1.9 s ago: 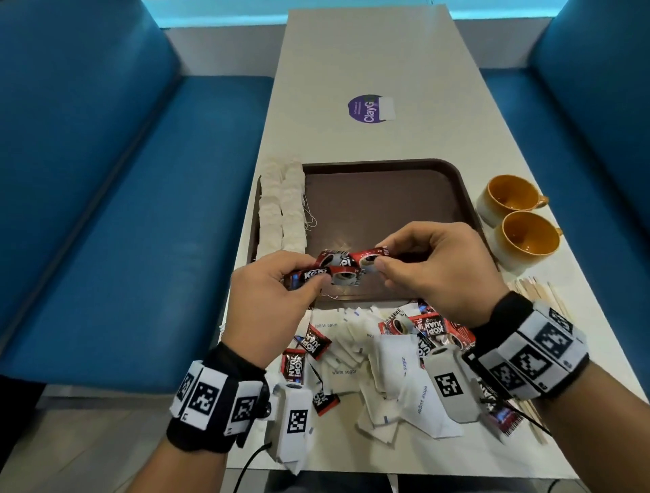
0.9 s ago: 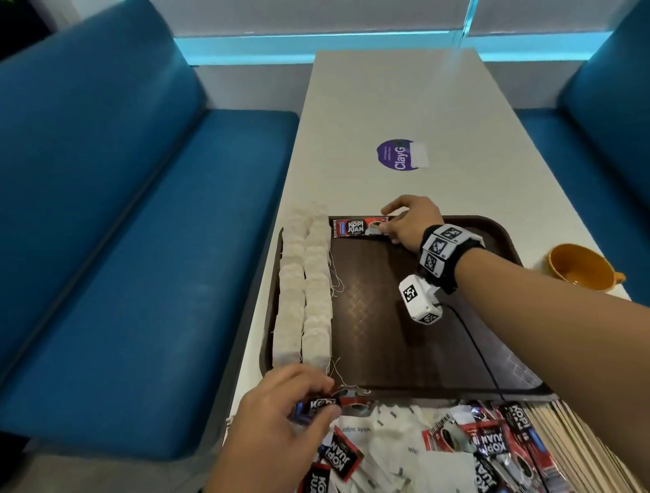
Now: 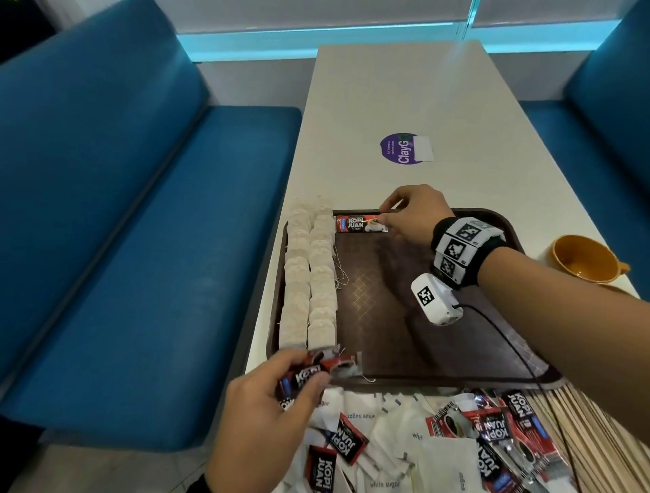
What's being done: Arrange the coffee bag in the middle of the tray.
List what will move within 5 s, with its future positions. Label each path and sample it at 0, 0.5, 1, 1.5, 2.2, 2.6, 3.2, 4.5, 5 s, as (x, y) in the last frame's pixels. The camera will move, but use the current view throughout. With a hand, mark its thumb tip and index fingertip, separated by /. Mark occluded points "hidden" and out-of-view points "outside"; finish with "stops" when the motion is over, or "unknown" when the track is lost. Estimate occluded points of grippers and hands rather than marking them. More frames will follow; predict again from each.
red and black coffee sachet: (317, 372) (352, 371) (384, 395) (387, 382) (362, 235) stops
red and black coffee sachet: (310, 359) (344, 399) (334, 404) (302, 394) (320, 373) (318, 364) (318, 361) (409, 430) (415, 387)
left hand: (330, 388)/(332, 370) (358, 384)/(346, 369) (354, 409)/(353, 380) (330, 397)/(327, 373) (322, 397)/(340, 375) (318, 392)/(337, 367) (318, 388)/(338, 363) (371, 418)/(365, 407) (320, 437)/(371, 421)
right hand: (380, 220)/(383, 215) (384, 396)/(383, 371) (424, 392)/(423, 411) (428, 378)/(422, 370) (378, 234)/(383, 231) (378, 230)/(384, 226) (379, 231)/(389, 228) (417, 439)/(420, 427) (446, 389)/(440, 389)

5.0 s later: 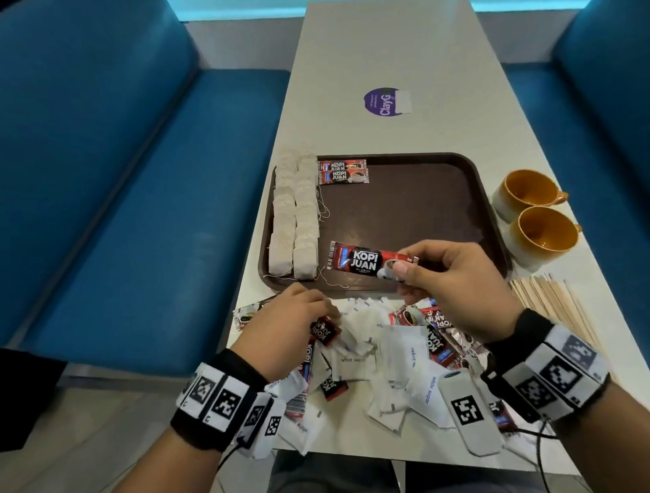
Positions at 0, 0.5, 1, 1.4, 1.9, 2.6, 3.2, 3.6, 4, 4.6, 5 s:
red and black coffee sachet: (370, 262) (372, 251) (372, 251) (355, 246) (345, 243) (353, 177) (345, 183) (339, 175) stops
red and black coffee sachet: (324, 330) (333, 294) (309, 272) (278, 277) (319, 268) (312, 274) (314, 248) (321, 221) (320, 215) (342, 197) (349, 193)
red and black coffee sachet: (252, 310) (252, 310) (252, 310) (252, 310) (252, 310) (252, 310) (252, 310) (252, 310) (252, 310) (260, 306) (257, 293)
left hand: (302, 324)/(344, 312) (342, 303)/(344, 296) (304, 263)/(294, 258) (263, 268)/(263, 267) (303, 261)/(312, 257) (297, 276)/(298, 273) (296, 257)/(299, 245) (298, 234)/(300, 223) (302, 231)/(291, 213) (257, 314)/(246, 289) (253, 300)/(246, 299)
right hand: (396, 268)/(392, 269) (401, 261)/(394, 257) (400, 262)/(393, 255) (388, 254)/(384, 239) (378, 242)/(375, 227) (371, 176)/(374, 171) (362, 177)/(371, 172) (318, 199)/(329, 215) (339, 214)/(338, 214) (361, 193)/(361, 192) (369, 199)/(368, 190)

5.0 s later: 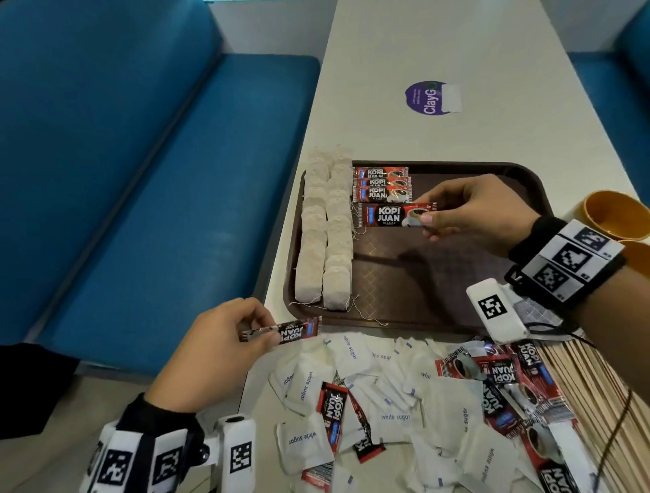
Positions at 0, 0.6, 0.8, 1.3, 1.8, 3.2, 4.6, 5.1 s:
red and black coffee sachet: (395, 215) (396, 200) (387, 200) stops
red and black coffee sachet: (283, 331) (321, 251) (331, 250) (322, 251) (337, 243) (370, 248) (386, 216) (386, 216)
red and black coffee sachet: (329, 422) (329, 422) (329, 422) (329, 422) (329, 422) (329, 422) (329, 422) (334, 403)
left hand: (277, 335)/(270, 336) (321, 258)/(299, 224) (336, 258)/(322, 245) (329, 258)/(338, 240) (321, 247)/(331, 238) (332, 263)/(329, 258) (345, 423)/(359, 374) (348, 413)/(359, 372)
right hand: (418, 222)/(416, 211) (415, 209)/(421, 195) (406, 207)/(410, 195) (394, 210)/(409, 195) (403, 200)/(415, 190) (410, 245)/(406, 225) (404, 328)/(408, 321) (365, 465)/(369, 435)

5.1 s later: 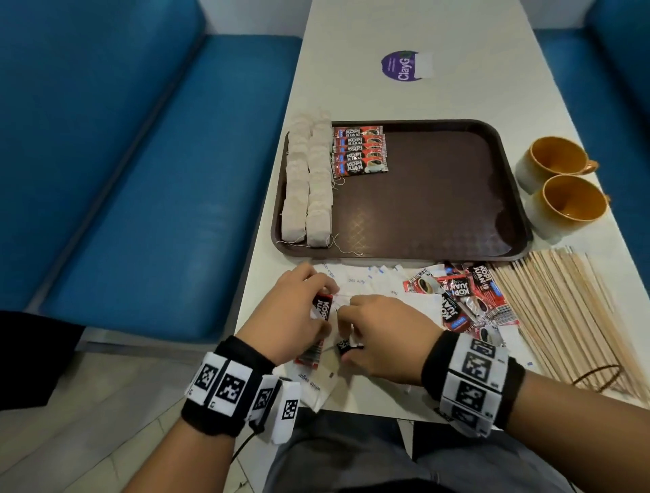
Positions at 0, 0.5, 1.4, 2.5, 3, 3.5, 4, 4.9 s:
red and black coffee sachet: (318, 323) (350, 301) (417, 254) (472, 253) (376, 260) (348, 303) (340, 326) (358, 324)
left hand: (329, 325)/(338, 292) (297, 270)/(301, 269) (350, 326)/(351, 318) (404, 302)/(399, 290) (383, 273)/(397, 273) (359, 328)/(347, 321) (339, 337)/(354, 332) (362, 332)/(374, 310)
right hand: (342, 358)/(346, 336) (344, 341)/(349, 320) (433, 263)/(432, 259) (464, 272)/(479, 273) (443, 286)/(448, 279) (447, 287)/(440, 264) (464, 282)/(469, 274) (483, 334)/(514, 345)

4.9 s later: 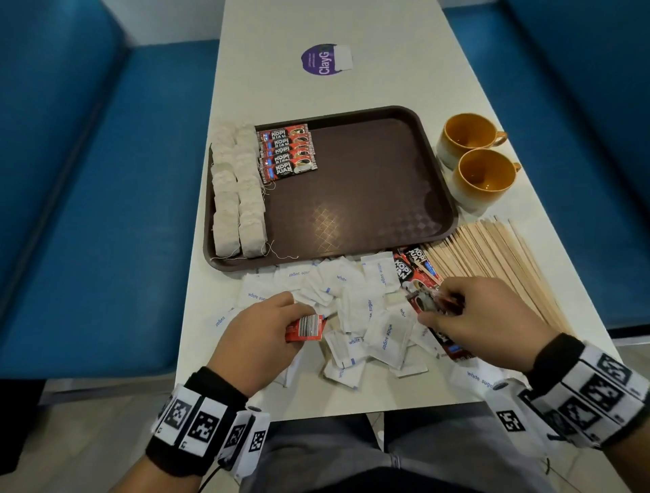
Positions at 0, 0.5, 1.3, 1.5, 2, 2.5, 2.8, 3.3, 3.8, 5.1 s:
red and black coffee sachet: (305, 327) (314, 337) hidden hidden hidden hidden hidden hidden hidden hidden
bunch of coffee sachets: hidden hidden (281, 257) (277, 261) (264, 273) (264, 251) (247, 241) (229, 218) (209, 203) (243, 216)
red and black coffee sachet: hidden hidden (371, 239) (351, 235) (322, 230) (301, 223) (302, 225) (274, 205) (287, 164) (256, 155)
left hand: (307, 335)/(316, 311) (309, 348)/(327, 325) (286, 246)/(294, 252) (284, 231)/(301, 242) (271, 247)/(280, 253) (301, 258)/(294, 255) (286, 250)/(277, 249) (259, 219)/(252, 207) (231, 217)/(228, 197) (263, 205)/(267, 207)
right hand: (417, 316)/(445, 321) (386, 270)/(395, 281) (335, 272)/(336, 251) (310, 274)/(327, 252) (320, 271)/(315, 253) (308, 248)/(305, 227) (303, 246)/(308, 236) (314, 200)/(316, 203) (314, 163)/(317, 164) (277, 185)/(273, 173)

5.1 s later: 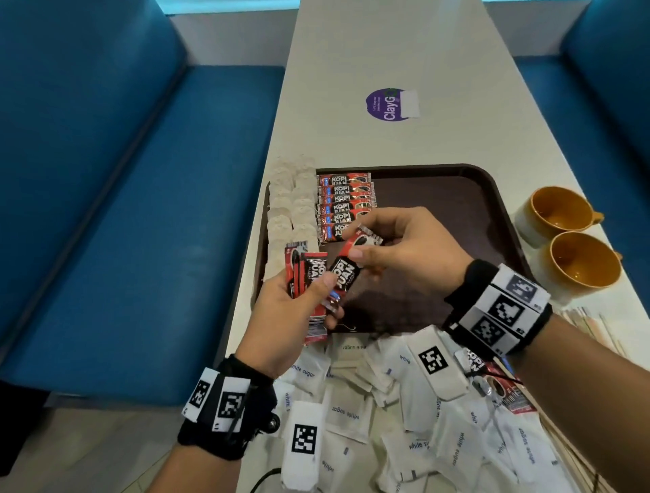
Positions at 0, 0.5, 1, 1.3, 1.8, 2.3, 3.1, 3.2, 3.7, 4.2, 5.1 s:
bunch of coffee sachets: (306, 283) (282, 273) (276, 261) (268, 270) (271, 275) (272, 277) (297, 287) (301, 288) (298, 302) (286, 271) (271, 264)
red and black coffee sachet: (348, 267) (348, 253) (342, 252) (362, 235) (350, 244) (349, 243) (346, 244) stops
red and black coffee sachet: hidden hidden hidden hidden hidden hidden (329, 281) (338, 285) (335, 278) (340, 266) (326, 259)
left hand: (331, 275)/(332, 275) (320, 269)/(311, 272) (310, 260)/(306, 268) (303, 266)/(303, 275) (305, 273)/(304, 278) (307, 278)/(302, 279) (323, 286)/(328, 269) (331, 289)/(334, 272) (288, 253)/(319, 280) (325, 275)/(317, 270) (317, 260)/(304, 272)
right hand: (349, 254)/(347, 241) (367, 253)/(366, 240) (368, 252)/(370, 244) (379, 231)/(383, 225) (364, 242)/(369, 231) (363, 246)/(375, 233) (335, 261)/(339, 249) (339, 269)/(340, 252) (367, 286)/(365, 281) (370, 258)/(367, 239) (352, 267)/(357, 255)

